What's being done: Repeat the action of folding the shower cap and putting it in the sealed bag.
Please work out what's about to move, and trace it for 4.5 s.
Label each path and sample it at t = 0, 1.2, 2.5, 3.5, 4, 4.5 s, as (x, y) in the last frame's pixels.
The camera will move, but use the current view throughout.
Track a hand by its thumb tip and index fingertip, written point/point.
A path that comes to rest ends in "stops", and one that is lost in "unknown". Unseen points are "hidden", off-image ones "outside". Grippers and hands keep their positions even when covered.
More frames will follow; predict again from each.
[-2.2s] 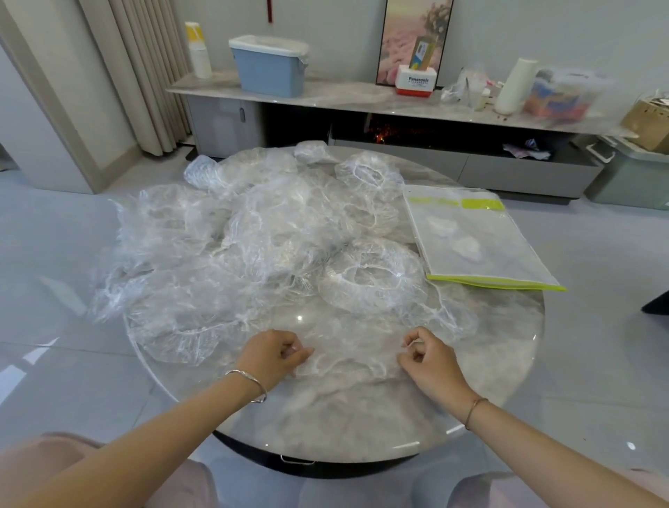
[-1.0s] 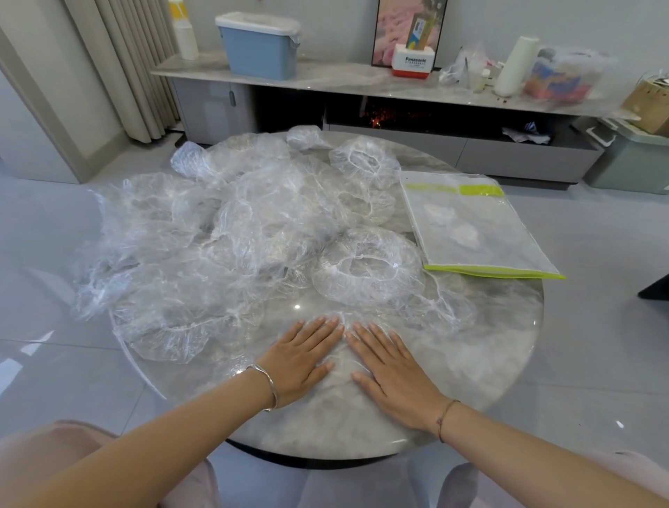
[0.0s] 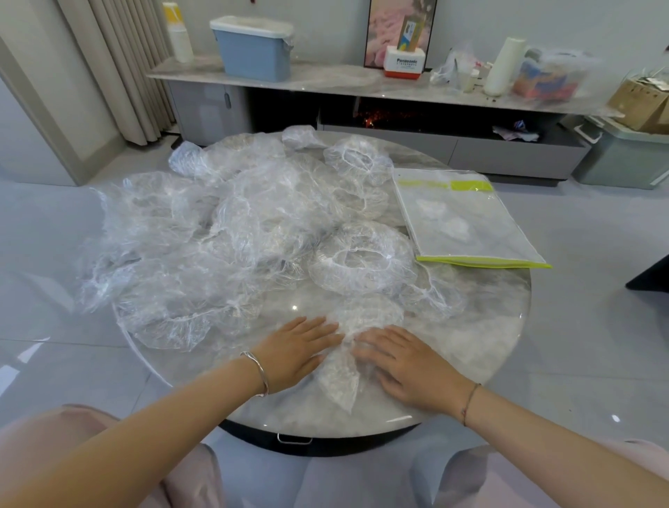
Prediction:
clear plastic shower cap: (351, 346) (355, 325) (354, 336) (362, 333) (364, 339) (377, 342)
left hand: (328, 354)/(344, 328) (347, 324)/(341, 307) (349, 359)/(355, 315) (350, 347)/(352, 310) (358, 347)/(359, 339) (360, 342)/(370, 333)
right hand: (375, 365)/(352, 346) (371, 328)/(367, 295) (365, 343)/(364, 316) (375, 346)/(373, 325) (375, 341)/(363, 327) (375, 342)/(380, 334)

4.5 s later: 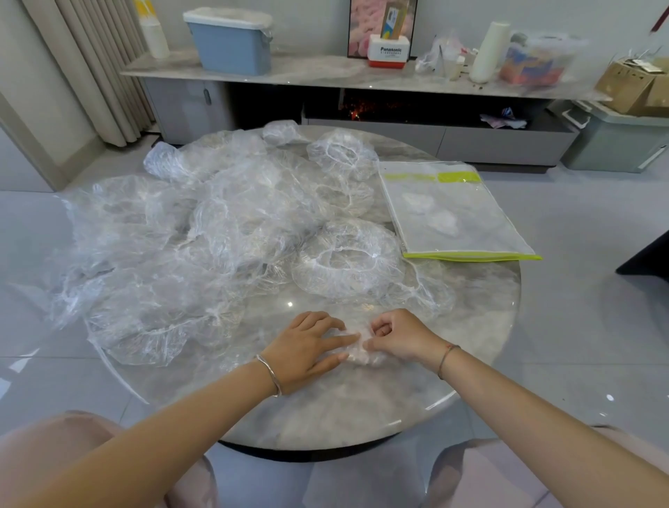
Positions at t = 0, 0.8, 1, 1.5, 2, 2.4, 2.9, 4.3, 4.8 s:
clear plastic shower cap: (364, 346) (475, 250) (497, 236) (480, 240) (472, 245) (458, 260) (460, 248) hidden hidden
left hand: (346, 347)/(357, 336) (416, 232)/(414, 220) (438, 248)/(434, 225) (428, 246)/(430, 234) (437, 254)/(434, 241) (435, 256)/(436, 248) (431, 229)/(426, 230) (431, 266)/(420, 231) (341, 336)/(348, 313)
right hand: (363, 345)/(367, 337) (488, 253)/(473, 239) (479, 258)/(481, 226) (470, 277)/(472, 240) (466, 278)/(465, 245) (462, 284)/(446, 268) (458, 279)/(452, 255) (452, 285)/(430, 264) (370, 308)/(357, 275)

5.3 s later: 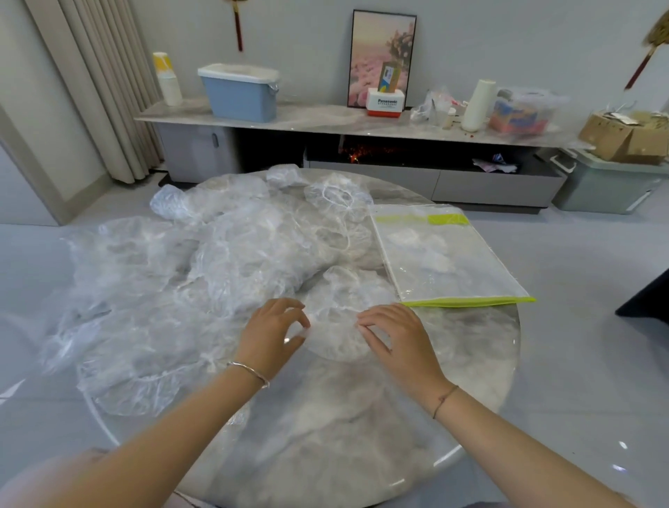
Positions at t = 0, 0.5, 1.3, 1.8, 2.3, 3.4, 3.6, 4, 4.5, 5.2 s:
clear plastic shower cap: (337, 325) (329, 367) (323, 394) (324, 395) (312, 402) (306, 379) (302, 374) (301, 393) (301, 392) (316, 387)
left hand: (304, 338)/(306, 329) (298, 388)/(289, 387) (295, 404)/(303, 377) (302, 408)/(318, 376) (292, 406)/(300, 393) (295, 394)/(283, 376) (289, 382)/(274, 350) (292, 398)/(296, 362) (287, 416)/(299, 363) (302, 381)/(294, 389)
right hand: (363, 322)/(358, 327) (364, 385)/(361, 388) (334, 401)/(328, 361) (334, 404)/(329, 361) (331, 439)/(312, 429) (307, 369)/(319, 348) (314, 337)/(319, 317) (306, 410)/(298, 370) (306, 410)/(301, 364) (326, 380)/(331, 386)

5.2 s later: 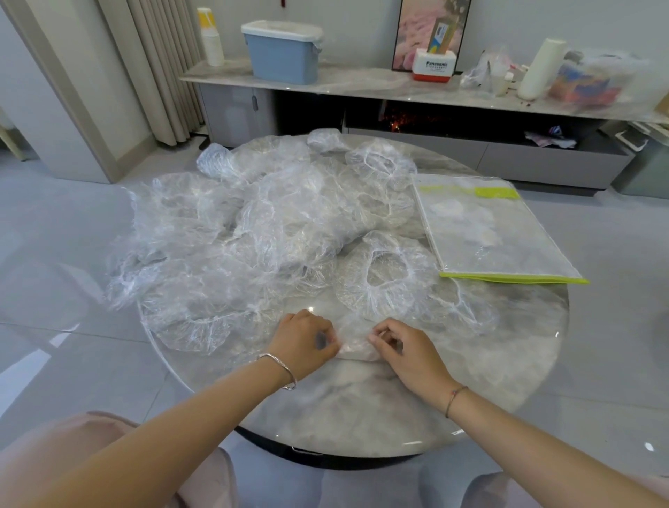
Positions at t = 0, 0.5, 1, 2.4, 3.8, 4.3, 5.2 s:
clear plastic shower cap: (355, 344) (352, 326) (410, 310) (527, 278) (505, 255) (484, 225) (478, 238)
left hand: (343, 336)/(334, 343) (361, 327)/(343, 302) (411, 290)/(405, 294) (481, 278)/(477, 268) (489, 263)/(486, 265) (489, 256)/(489, 262) (393, 350)/(382, 293)
right hand: (367, 337)/(372, 343) (353, 330)/(367, 328) (406, 301)/(414, 309) (567, 265)/(530, 268) (496, 303)/(484, 277) (470, 257)/(462, 240) (420, 337)/(405, 294)

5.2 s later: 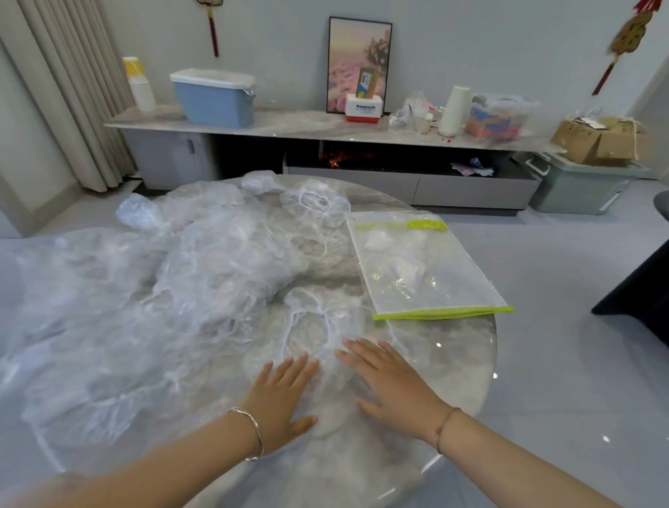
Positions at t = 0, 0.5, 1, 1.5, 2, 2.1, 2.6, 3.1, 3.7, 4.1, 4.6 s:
clear plastic shower cap: (311, 333) (309, 341) (305, 372) (317, 378) (316, 389) (317, 385) (313, 399) (314, 401) (304, 395) (300, 408) (303, 400)
clear plastic shower cap: hidden (297, 342) (291, 379) (306, 396) (319, 392) stops
left hand: (322, 408)/(311, 343) (283, 405)/(285, 364) (266, 425)/(291, 400) (260, 425)/(292, 397) (281, 439)/(273, 412) (275, 407)/(271, 416) (297, 432)/(300, 375) (295, 422)/(296, 385) (294, 413)/(290, 391) (271, 430)/(276, 417) (273, 396)/(281, 396)
right hand: (351, 388)/(333, 343) (330, 353)/(317, 346) (360, 398)/(332, 373) (359, 436)/(330, 367) (331, 402)/(328, 408) (334, 389)/(340, 410) (306, 415)/(308, 366) (306, 423)/(306, 374) (297, 418)/(292, 399) (313, 417)/(302, 415) (316, 392)/(310, 391)

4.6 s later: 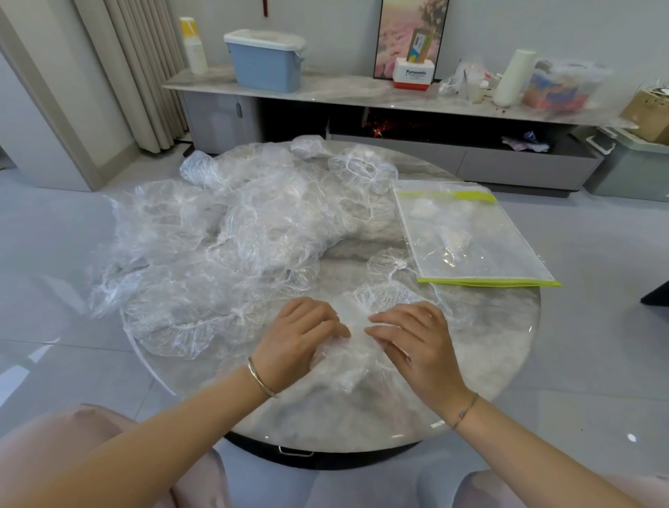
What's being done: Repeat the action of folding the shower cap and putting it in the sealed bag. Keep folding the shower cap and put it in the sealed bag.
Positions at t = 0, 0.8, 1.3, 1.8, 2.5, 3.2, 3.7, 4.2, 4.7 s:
clear plastic shower cap: (351, 346) (355, 348) (359, 352) (356, 349) (358, 356) (360, 339) (373, 316) (458, 267) (509, 281)
left hand: (337, 329)/(347, 328) (341, 353)/(315, 362) (348, 349)/(360, 317) (336, 355)/(342, 333) (356, 369)/(350, 359) (353, 350)/(340, 332) (370, 315)/(368, 318) (457, 262)/(454, 252) (462, 274)/(453, 264)
right hand: (376, 329)/(370, 328) (371, 350)/(378, 368) (367, 359)/(364, 324) (369, 359)/(366, 322) (358, 375)/(359, 359) (364, 347)/(379, 323) (377, 327)/(387, 316) (459, 274)/(455, 272) (512, 282)/(508, 282)

